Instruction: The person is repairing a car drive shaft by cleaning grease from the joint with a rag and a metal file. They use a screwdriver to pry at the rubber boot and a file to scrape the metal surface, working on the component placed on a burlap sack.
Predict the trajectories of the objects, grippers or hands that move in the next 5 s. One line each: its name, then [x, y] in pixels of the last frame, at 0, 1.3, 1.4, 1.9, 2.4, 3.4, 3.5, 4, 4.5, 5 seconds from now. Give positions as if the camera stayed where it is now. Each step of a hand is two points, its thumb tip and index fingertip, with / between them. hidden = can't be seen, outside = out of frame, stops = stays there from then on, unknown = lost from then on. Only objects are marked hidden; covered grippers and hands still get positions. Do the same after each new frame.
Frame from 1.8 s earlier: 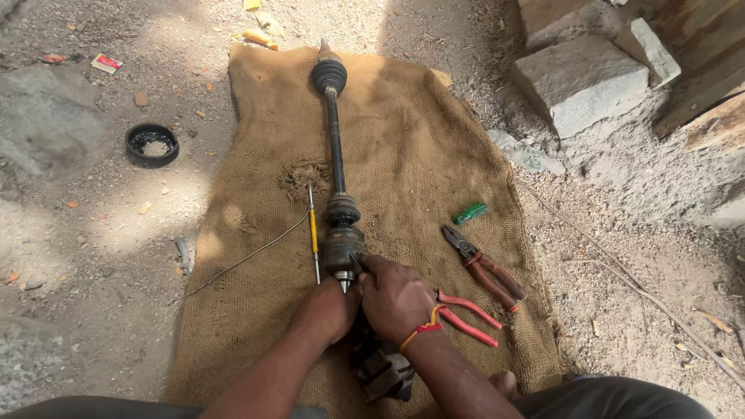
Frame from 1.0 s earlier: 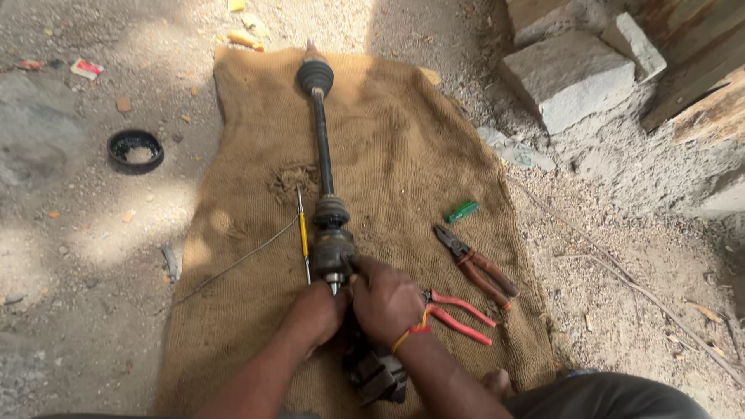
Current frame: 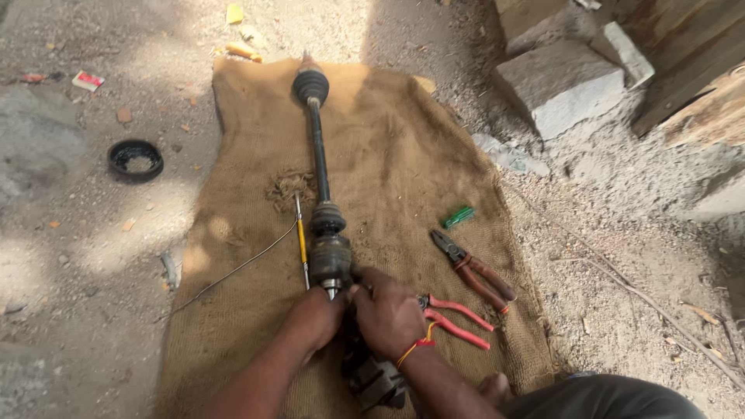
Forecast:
left hand: [346, 291]/[342, 305] [348, 295]/[346, 313] [346, 295]/[346, 311] [347, 296]/[347, 314] [347, 294]/[346, 313] [350, 300]/[337, 311] [350, 300]/[336, 310] [346, 306]/[325, 305] [345, 303]/[325, 305] [336, 305]/[322, 301]
right hand: [354, 289]/[359, 268] [360, 284]/[359, 273] [358, 283]/[359, 271] [361, 286]/[361, 274] [359, 285]/[358, 274] [358, 277]/[361, 261] [357, 278]/[360, 261] [370, 275]/[372, 264] [364, 273]/[366, 258] [361, 277]/[364, 258]

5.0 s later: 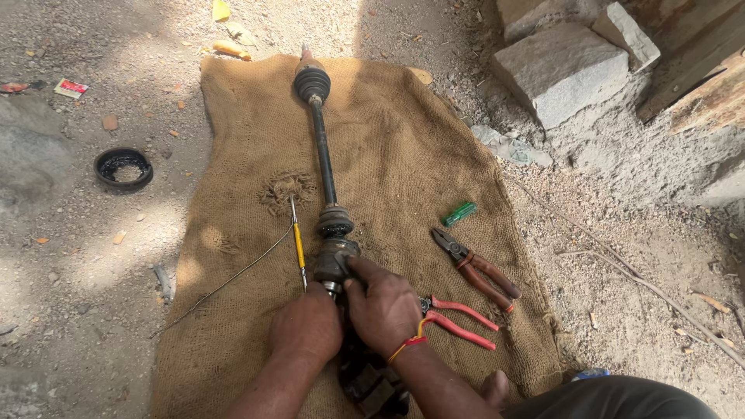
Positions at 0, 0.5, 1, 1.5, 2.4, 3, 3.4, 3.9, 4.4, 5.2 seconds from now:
car drive shaft with rubber boots: [327, 186] [326, 188] [326, 186] [323, 184] [325, 191] [322, 191] [322, 195] [326, 189] [321, 189] [336, 205]
flat metal file: [400, 359] [406, 360] [401, 362] [401, 358] [404, 367] [401, 393] [400, 395] [397, 397] [391, 378] [410, 408]
left hand: [330, 309]/[317, 305] [343, 304]/[333, 313] [343, 307]/[324, 309] [343, 301]/[341, 309] [334, 312]/[318, 325] [341, 319]/[318, 325] [340, 323]/[318, 329] [340, 324]/[318, 329] [327, 312]/[333, 328] [335, 325]/[334, 337]
right hand: [354, 279]/[357, 259] [362, 277]/[364, 262] [360, 274]/[361, 259] [362, 275]/[364, 264] [390, 279]/[385, 257] [357, 309]/[355, 292] [359, 309]/[356, 291] [356, 313]/[354, 292] [363, 289]/[353, 274] [366, 332]/[366, 304]

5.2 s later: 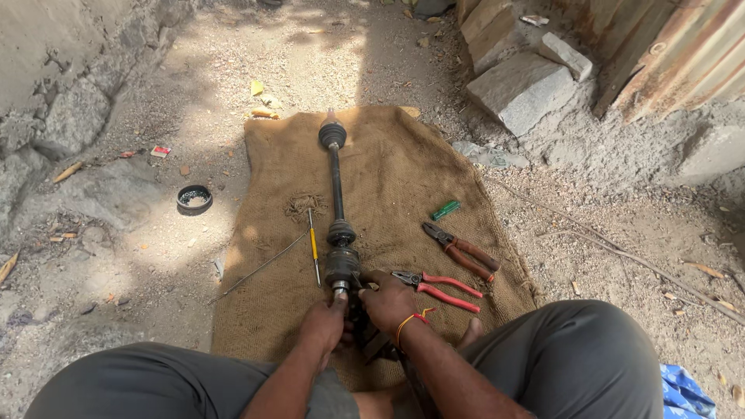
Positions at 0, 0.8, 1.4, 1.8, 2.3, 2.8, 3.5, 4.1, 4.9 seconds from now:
flat metal file: [400, 351] [379, 322] [386, 324] [390, 323] [397, 330] [396, 321] [383, 316] [378, 317] [376, 312]
left hand: [344, 297]/[346, 311] [343, 292]/[349, 304] [346, 295]/[333, 302] [352, 290]/[357, 304] [344, 287]/[331, 299] [341, 279]/[334, 295] [343, 286]/[332, 296] [339, 289]/[327, 297] [341, 284]/[326, 290]
right hand: [362, 293]/[364, 276] [344, 281]/[345, 271] [354, 281]/[355, 270] [358, 280]/[360, 268] [363, 269]/[370, 252] [361, 273]/[366, 252] [342, 273]/[344, 264] [342, 275]/[344, 267] [341, 268]/[341, 256]

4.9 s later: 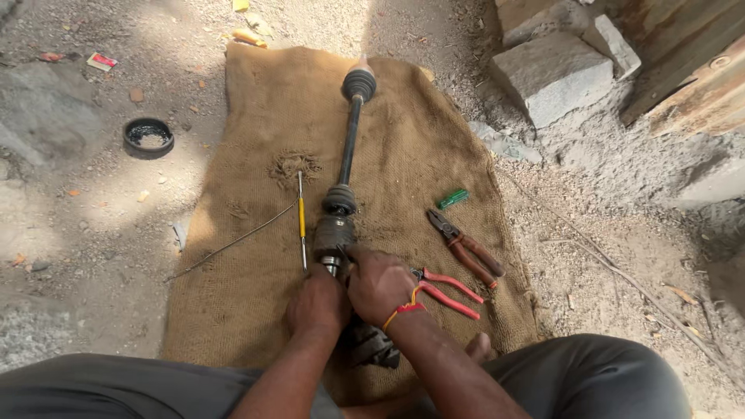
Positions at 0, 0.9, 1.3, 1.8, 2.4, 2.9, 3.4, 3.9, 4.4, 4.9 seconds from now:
flat metal file: [382, 312] [412, 302] [413, 291] [419, 290] [412, 271] [437, 252] [437, 261] stops
dark checked rag: [371, 343] [371, 343] [371, 343] [371, 343] [371, 343] [371, 343] [359, 323] [367, 273] [359, 280] [360, 251]
left hand: [343, 275]/[321, 277] [346, 271]/[325, 279] [341, 272]/[322, 276] [340, 271]/[322, 275] [342, 266]/[321, 273] [340, 275]/[321, 281] [333, 278]/[309, 280] [363, 233]/[364, 238] [340, 230]/[362, 247] [326, 200]/[368, 230]
right hand: [355, 263]/[351, 245] [360, 245]/[363, 219] [350, 245]/[345, 221] [351, 243]/[346, 221] [348, 231]/[340, 211] [382, 228]/[373, 212] [361, 342]/[363, 307] [374, 257]/[354, 247] [355, 266]/[342, 253] [377, 232]/[374, 226]

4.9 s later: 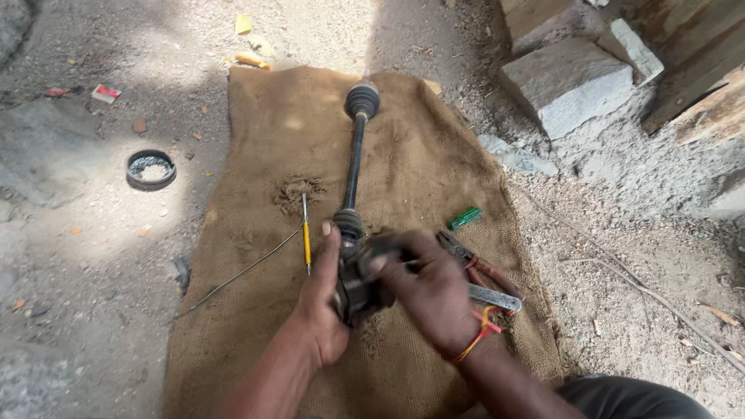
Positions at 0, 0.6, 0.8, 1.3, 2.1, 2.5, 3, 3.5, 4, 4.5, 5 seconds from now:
dark checked rag: [364, 279] [373, 266] [337, 249] [344, 261] [383, 265] [353, 244] [362, 257] [370, 274] [360, 314] [344, 261] [361, 258]
left hand: [327, 229]/[372, 257] [343, 305]/[308, 304] [338, 310]/[326, 301] [330, 305]/[321, 300] [334, 278]/[343, 303] [346, 305]/[355, 318] [343, 295]/[347, 317] [340, 291]/[346, 321] [337, 304]/[321, 322] [337, 305]/[322, 320] [342, 303]/[323, 326]
right hand: [381, 264]/[378, 255] [382, 255]/[374, 236] [338, 266]/[327, 244] [358, 269]/[357, 250] [389, 269]/[383, 252] [349, 271]/[348, 251] [368, 266]/[365, 253] [372, 288]/[367, 273] [373, 300]/[368, 289] [340, 256]/[360, 248] [362, 250]/[372, 253]

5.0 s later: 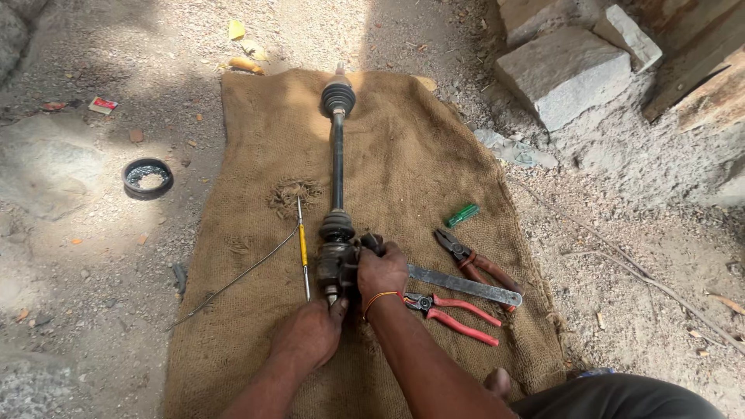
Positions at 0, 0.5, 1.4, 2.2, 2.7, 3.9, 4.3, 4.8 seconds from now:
dark checked rag: [361, 258] [373, 262] [356, 262] [373, 298] [374, 293] [367, 259] [367, 285] [398, 315]
left hand: [342, 303]/[325, 326] [346, 304]/[327, 337] [346, 300]/[332, 328] [335, 295]/[335, 310] [329, 290]/[353, 313] [342, 302]/[353, 329] [335, 296]/[349, 329] [335, 292]/[346, 324]
right hand: [361, 251]/[371, 253] [369, 253]/[380, 249] [359, 258]/[369, 257] [370, 296]/[388, 288] [383, 286]/[385, 284] [373, 254]/[379, 254] [369, 284]/[372, 271] [414, 329]/[413, 312]

